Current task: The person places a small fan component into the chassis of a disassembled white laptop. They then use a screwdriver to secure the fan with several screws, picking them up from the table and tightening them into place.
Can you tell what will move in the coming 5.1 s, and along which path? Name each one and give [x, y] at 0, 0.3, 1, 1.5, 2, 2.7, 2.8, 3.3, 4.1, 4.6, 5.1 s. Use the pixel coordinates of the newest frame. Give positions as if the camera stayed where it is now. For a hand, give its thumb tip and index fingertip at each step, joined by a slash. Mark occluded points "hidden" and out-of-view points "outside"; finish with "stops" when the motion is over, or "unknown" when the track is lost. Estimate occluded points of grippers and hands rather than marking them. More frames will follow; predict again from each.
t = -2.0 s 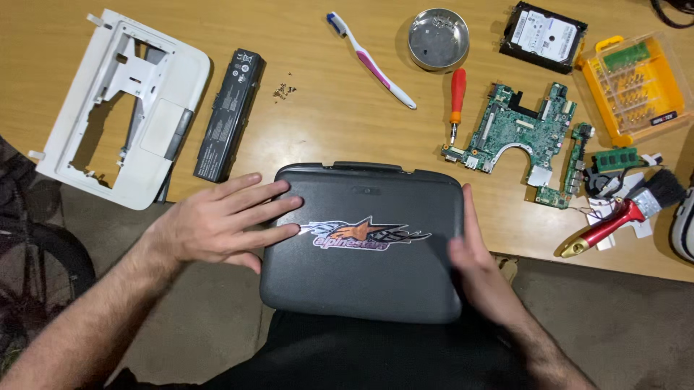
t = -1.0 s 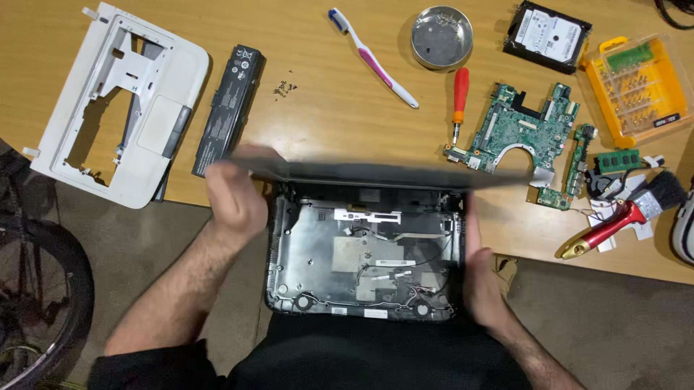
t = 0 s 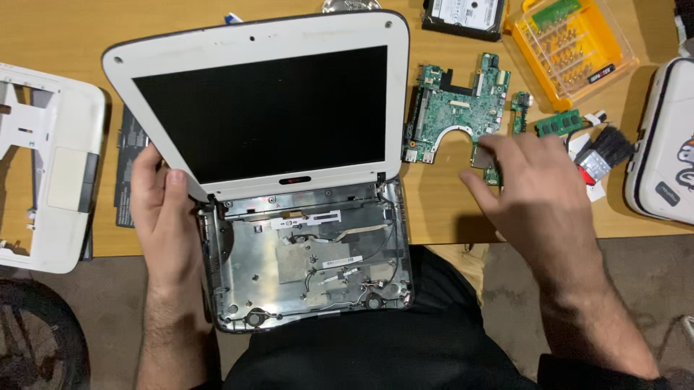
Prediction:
small laptop with white screen bezel and gray lid: [293, 186] [292, 184] [299, 185] [280, 174] [278, 175] [279, 186] [277, 185] [279, 188] [287, 186] [288, 180] [300, 170]
green motherboard: [455, 110] [455, 110] [497, 87] [460, 103] stops
red-handled paintbrush: [592, 168] [592, 168] [592, 168] [592, 168] [592, 168] [592, 172] [588, 174] [442, 140] [453, 108] [432, 139] [432, 139]
black fan on a metal plate: [586, 163] [586, 163] [586, 163] [586, 163] [586, 163] [586, 163] [586, 163] [586, 163] [586, 163] [535, 189] [558, 199]
left hand: [178, 174]/[167, 141] [191, 181]/[169, 141] [183, 176]/[168, 144] [184, 170]/[161, 134] [185, 170]/[161, 135] [184, 182]/[158, 153] [183, 182]/[156, 151] [182, 184]/[158, 151] [185, 181]/[165, 151] [191, 174]/[171, 140] [216, 188]/[179, 140]
right hand: [461, 177]/[485, 141] [464, 158]/[490, 116] [530, 118]/[556, 106] [483, 147]/[494, 121] [509, 154]/[527, 132] [557, 219]/[599, 201] [564, 219]/[608, 197] [450, 192]/[446, 164] [416, 143]/[418, 132] [507, 227]/[546, 195] [516, 234]/[583, 192]

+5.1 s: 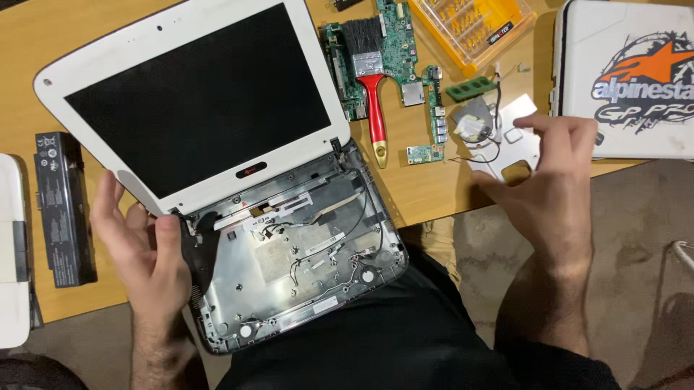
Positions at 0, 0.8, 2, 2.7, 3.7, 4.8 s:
small laptop with white screen bezel and gray lid: [249, 178] [256, 193] [265, 198] [276, 195] stops
black fan on a metal plate: [499, 136] [552, 128] [185, 280] [147, 301] [127, 313] [116, 316]
left hand: [161, 216]/[108, 178] [180, 226]/[123, 197] [141, 251]/[108, 223] [260, 298]/[232, 273] [239, 307]/[219, 282] [188, 327]/[175, 295]
right hand: [475, 182]/[520, 124] [604, 126]/[616, 93] [313, 238]/[301, 200] [320, 261]/[296, 212] [326, 224]/[300, 199] [326, 229]/[292, 236]

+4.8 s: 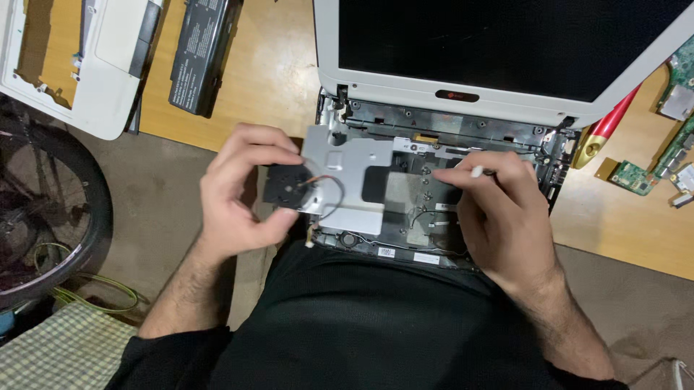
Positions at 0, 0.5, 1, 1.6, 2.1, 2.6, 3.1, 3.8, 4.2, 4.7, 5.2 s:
black fan on a metal plate: [325, 182] [221, 158] [324, 193] [353, 182] [360, 181] [356, 180] [346, 185] [343, 185] [355, 179] [379, 183] [384, 184]
left hand: [298, 204]/[295, 163] [202, 202]/[227, 145] [304, 218]/[295, 176] [337, 204]/[333, 171] [344, 206]/[343, 169] [331, 212]/[326, 153] [337, 208]/[341, 175] [335, 205]/[334, 168] [349, 197]/[344, 169] [391, 214]/[387, 174] [394, 224]/[386, 180]
right hand: [475, 185]/[440, 173] [455, 189]/[438, 172] [434, 199]/[438, 194] [440, 203]/[442, 202] [437, 201]/[443, 197] stops

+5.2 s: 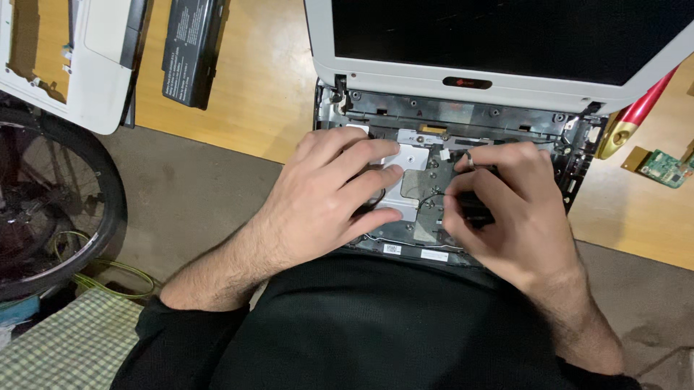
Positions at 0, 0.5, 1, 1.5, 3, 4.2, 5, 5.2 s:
small laptop with white screen bezel and gray lid: [464, 108] [464, 108] [464, 108] [464, 108] [252, 105] [448, 80] [445, 82] [435, 85]
black fan on a metal plate: [390, 179] [391, 180] [448, 186] [467, 204] [418, 221] stops
orange-red screwdriver: hidden hidden hidden hidden outside outside [682, 265] [628, 226]
round metal tin: hidden hidden hidden hidden outside outside [693, 189] [636, 164]
left hand: [402, 219]/[393, 173] [400, 211]/[395, 169] [398, 205]/[411, 161] [398, 205]/[416, 162] [96, 103]/[110, 84] [315, 25]/outside [312, 21]/outside [291, 24]/[299, 18]
right hand: [450, 192]/[458, 188] [450, 192]/[455, 187] [470, 205]/[484, 203] [522, 216]/[549, 215] [452, 243]/[462, 214] outside [688, 261]/[684, 249] [616, 224]/[634, 215]

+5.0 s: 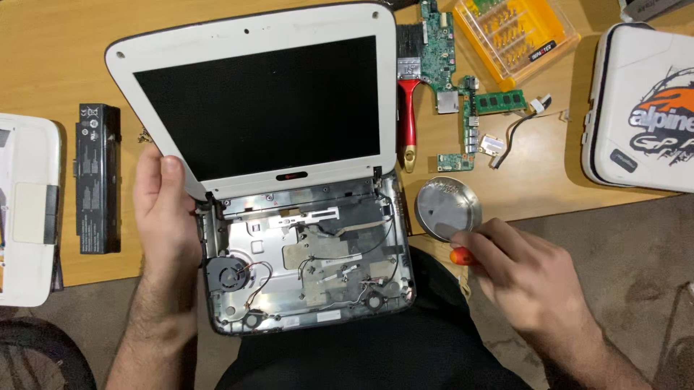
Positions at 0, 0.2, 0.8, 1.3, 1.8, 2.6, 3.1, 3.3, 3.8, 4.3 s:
small laptop with white screen bezel and gray lid: [288, 180] [284, 183] [336, 165] [311, 151] [292, 137] [268, 114] [265, 111] [263, 111] [276, 121] [307, 147]
black fan on a metal plate: [249, 260] [249, 260] [249, 260] [198, 223] [170, 200] [161, 198] [156, 197] [159, 200] [166, 208] [215, 191]
orange-red screwdriver: [462, 256] [437, 243] [396, 278] [360, 273] [233, 225] [122, 174] [116, 136] [84, 130] [92, 130] [333, 189]
round metal tin: [448, 209] [426, 204] [458, 203] stops
left hand: [173, 158]/[183, 141] [156, 162]/[163, 157] [222, 145]/[210, 105] [225, 220]/[221, 196] [222, 224]/[221, 188] [197, 218]/[211, 206] [198, 210]/[210, 193] [199, 209]/[203, 207] [213, 218]/[208, 209] [221, 214]/[222, 204]
right hand: [470, 253]/[464, 246] [435, 245]/[442, 236] [376, 273]/[384, 257] [351, 264]/[351, 254] [235, 247]/[223, 213] [172, 202]/[141, 184] [150, 168]/[134, 151] [139, 184]/[123, 160] [149, 176]/[133, 157] [340, 192]/[341, 167]

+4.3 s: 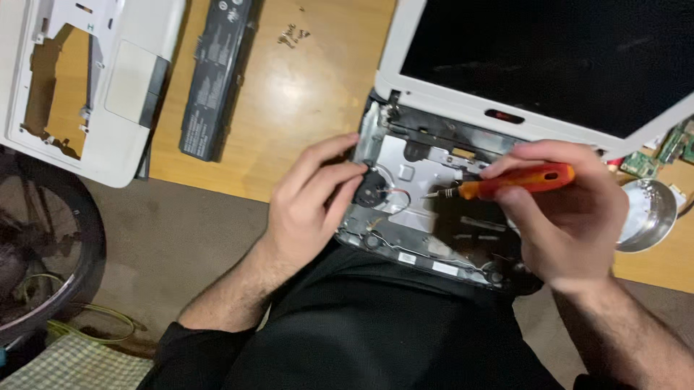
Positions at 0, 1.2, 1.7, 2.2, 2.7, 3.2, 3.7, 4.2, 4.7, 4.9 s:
orange-red screwdriver: [504, 183] [512, 167] [509, 165] [511, 169] [502, 174] [474, 188] [440, 190] [463, 184] [456, 185] [453, 191]
left hand: [358, 175]/[361, 164] [430, 223]/[433, 195] [431, 223]/[435, 192] [431, 220]/[440, 185] [433, 221]/[438, 188] stops
right hand: [501, 181]/[516, 151] [471, 174]/[525, 149] [463, 174]/[521, 149] [471, 176]/[526, 151] [465, 180]/[514, 156] [459, 202]/[457, 169] [450, 196]/[440, 186] [447, 192]/[466, 172] [439, 196]/[471, 187] [441, 197]/[466, 187]

